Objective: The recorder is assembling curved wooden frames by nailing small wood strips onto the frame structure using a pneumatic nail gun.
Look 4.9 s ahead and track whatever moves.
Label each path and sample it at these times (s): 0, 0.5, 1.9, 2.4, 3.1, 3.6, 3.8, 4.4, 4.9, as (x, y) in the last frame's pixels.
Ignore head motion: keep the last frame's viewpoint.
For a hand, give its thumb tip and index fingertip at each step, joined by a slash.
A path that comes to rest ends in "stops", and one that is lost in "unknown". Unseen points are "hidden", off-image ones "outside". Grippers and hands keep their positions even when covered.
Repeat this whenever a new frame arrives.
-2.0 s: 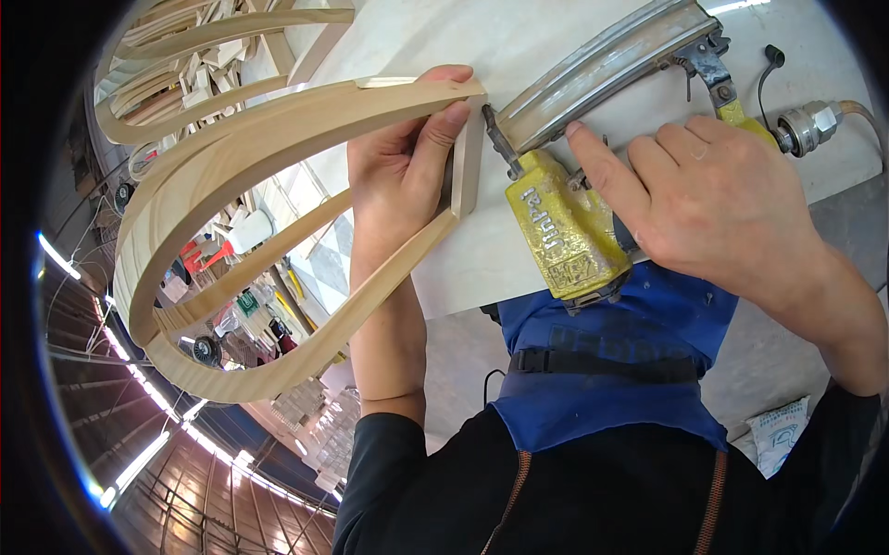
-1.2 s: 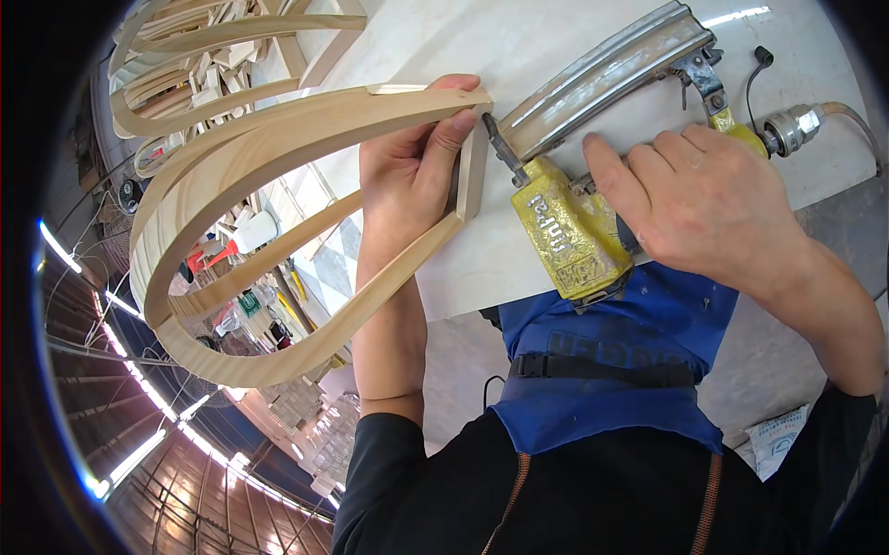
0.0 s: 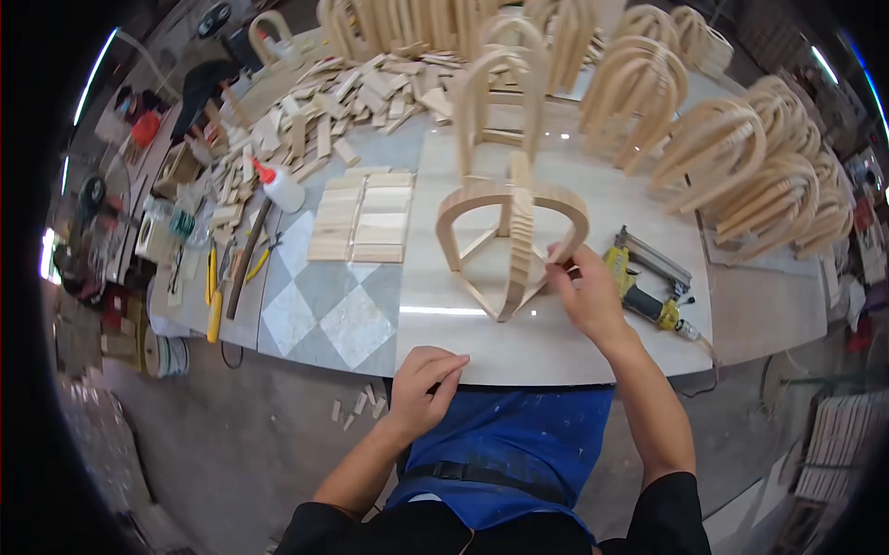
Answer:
curved wooden frame with base strips: (511, 236) (449, 221) (420, 67) (427, 100) stops
curved wooden frame with open legs: hidden hidden hidden hidden (682, 39) (533, 255) (530, 254) (529, 220) (529, 220)
small wood strip: hidden hidden hidden hidden hidden hidden (323, 258) (403, 298) (602, 376)
left hand: (454, 371)/(459, 353) (413, 335)/(393, 291) (420, 107)/(414, 93) (409, 250)/(416, 210) (362, 300)/(365, 277) (361, 278)/(364, 249) (327, 275)/(328, 249) (395, 309)/(398, 299) (552, 351)/(547, 313)
right hand: (549, 276)/(550, 259) (470, 286)/(470, 269) (552, 316)/(548, 300) (697, 67)/(704, 43) (774, 21)/(768, 24) (547, 299)/(553, 269) (541, 308)/(549, 276) (539, 366)/(552, 330) (594, 386)/(596, 368)

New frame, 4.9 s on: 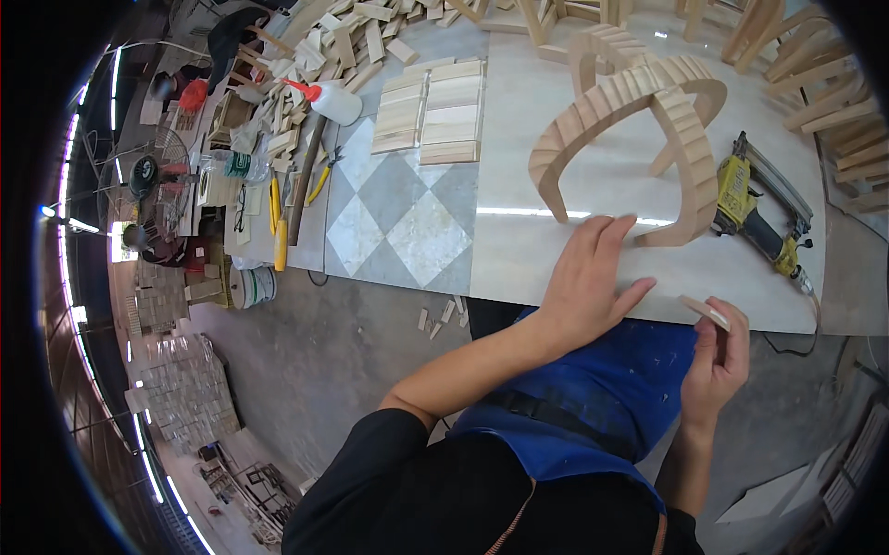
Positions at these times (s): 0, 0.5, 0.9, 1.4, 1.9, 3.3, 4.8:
curved wooden frame with open legs: (632, 132) (570, 98) (584, 108) (581, 101) (581, 108) (605, 121) (564, 135)
small wood strip: (704, 311) (656, 218) (661, 196) (657, 182) (648, 189) (662, 185) (641, 208)
left hand: (645, 272)/(638, 222) (618, 227)/(627, 207) (629, 228)/(637, 202) (633, 219)/(642, 199) (625, 227)/(631, 203) (635, 214)/(642, 193) (624, 223)/(635, 196)
right hand: (694, 322)/(698, 300) (676, 227)/(679, 209) (663, 213)/(659, 198) (657, 204)/(649, 180) (647, 206)/(640, 186) (666, 194)/(666, 187) (664, 211)/(663, 202)

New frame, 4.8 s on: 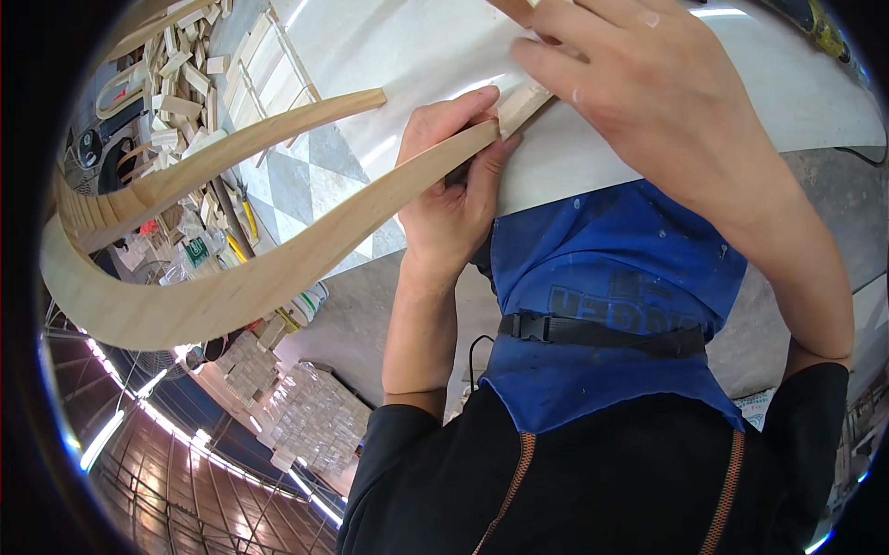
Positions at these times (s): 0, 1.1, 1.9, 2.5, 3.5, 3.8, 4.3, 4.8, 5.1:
curved wooden frame with open legs: (229, 194) (228, 207) (242, 191) (233, 186) (219, 118) (214, 135) (226, 122) (218, 141) (222, 151)
small wood strip: (528, 100) (498, 118) (508, 109) (511, 90) (508, 98) (488, 102) (474, 80) (461, 61) (464, 61)
left hand: (513, 140)/(494, 95) (501, 153)/(482, 112) (504, 144)/(492, 100) (501, 141)/(490, 98) (386, 176)/(349, 151) (431, 164)/(353, 138) (450, 126)/(434, 95) (458, 114)/(441, 90) (467, 121)/(441, 88)
right hand: (579, 80)/(568, 65) (507, 105)/(508, 96) (524, 85)/(508, 74) (523, 90)/(502, 78) (536, 104)/(504, 83) (518, 93)/(488, 77) (505, 59)/(478, 47) (488, 43)/(460, 41) (484, 49)/(463, 44)

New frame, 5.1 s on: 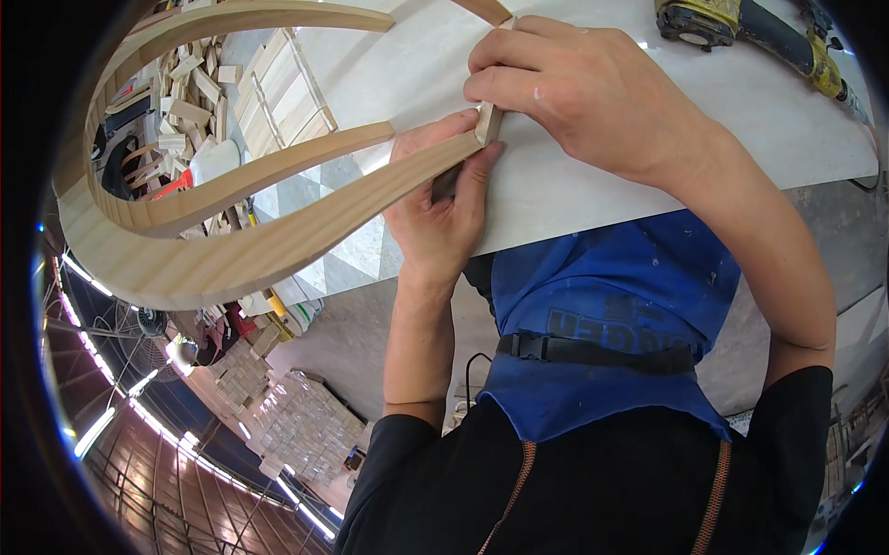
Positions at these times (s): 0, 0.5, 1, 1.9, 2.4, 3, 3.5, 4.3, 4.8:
yellow pneumatic nail gun: (746, 21) (746, 21) (746, 21) (746, 21) (746, 21) (746, 21) (732, 112) (639, 219) (634, 218)
curved wooden frame with open legs: (250, 166) (244, 167) (240, 159) (255, 157) (263, 147) (258, 180) (281, 166) (270, 151) (272, 159)
small wood strip: (493, 100) (495, 105) (496, 102) (503, 106) (510, 105) (498, 87) (482, 121) (509, 96) (510, 98)
left hand: (489, 154)/(468, 123) (491, 149)/(476, 121) (498, 150)/(477, 114) (502, 145)/(492, 106) (510, 142)/(500, 103) (487, 153)/(481, 128) (475, 187)/(467, 164) (499, 166)/(491, 138) (504, 167)/(497, 138)
right hand: (515, 93)/(496, 87) (518, 91)/(500, 93) (521, 88)/(509, 85) (522, 83)/(507, 80) (534, 77)/(521, 78) (777, 73)/(769, 18) (732, 154)/(729, 113) (623, 231)/(584, 216) (625, 231)/(585, 212)

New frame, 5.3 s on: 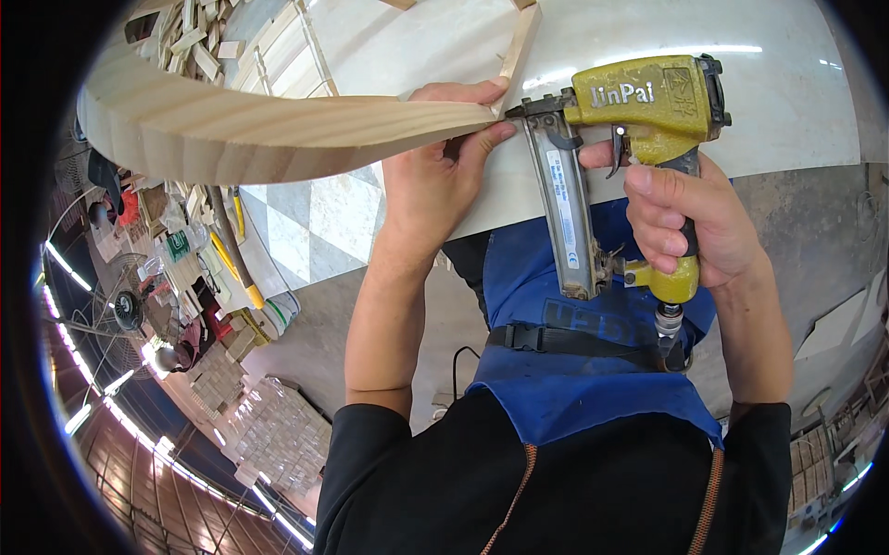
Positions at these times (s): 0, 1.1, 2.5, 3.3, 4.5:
yellow pneumatic nail gun: (636, 155) (637, 151) (673, 130) (666, 73) (671, 56)
curved wooden frame with open legs: (278, 108) (266, 117) (273, 103) (266, 43) (280, 2)
small wood strip: (517, 60) (512, 57) (497, 63) (527, 20) outside
left hand: (502, 126)/(498, 95) (498, 125)/(496, 93) (480, 133)/(477, 93) outside outside
right hand: (630, 168)/(585, 158) (622, 167)/(586, 165) (679, 159)/(629, 142) (683, 86)/(652, 38) (691, 59)/(660, 16)

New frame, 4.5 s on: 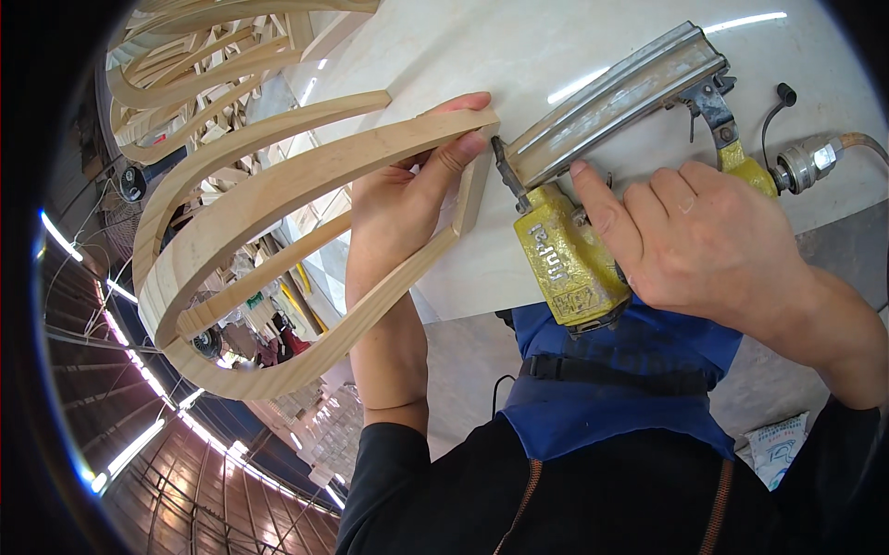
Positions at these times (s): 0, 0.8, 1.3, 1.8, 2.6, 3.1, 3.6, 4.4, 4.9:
yellow pneumatic nail gun: (618, 194) (634, 186) (669, 90) (664, 118) (664, 118) (664, 118) (664, 118) (664, 118) (655, 116)
curved wooden frame with open legs: (292, 236) (296, 237) (297, 243) (312, 274) (305, 264) (309, 250) (306, 268) (302, 271) (310, 276)
small wood strip: (474, 180) (476, 185) (453, 225) (419, 303) (296, 206) hidden hidden hidden hidden
small wood strip: hidden hidden hidden hidden (431, 347) (444, 295) (463, 239) (466, 215) (465, 218)
left hand: (480, 140)/(475, 108) (482, 147)/(478, 113) (392, 216)/(402, 163) (379, 310)/(358, 295) (428, 346)/(425, 336) (435, 281)/(405, 264) (467, 272)/(453, 257) (476, 256)/(471, 245) (468, 266)/(462, 254)
right hand: (636, 199)/(598, 161) (655, 196)/(630, 160) (687, 194)/(636, 132) (411, 282)/(404, 256) (455, 367)/(443, 349) (478, 294)/(450, 281) (479, 253)/(457, 244) (482, 241)/(443, 234) (700, 158)/(644, 79)

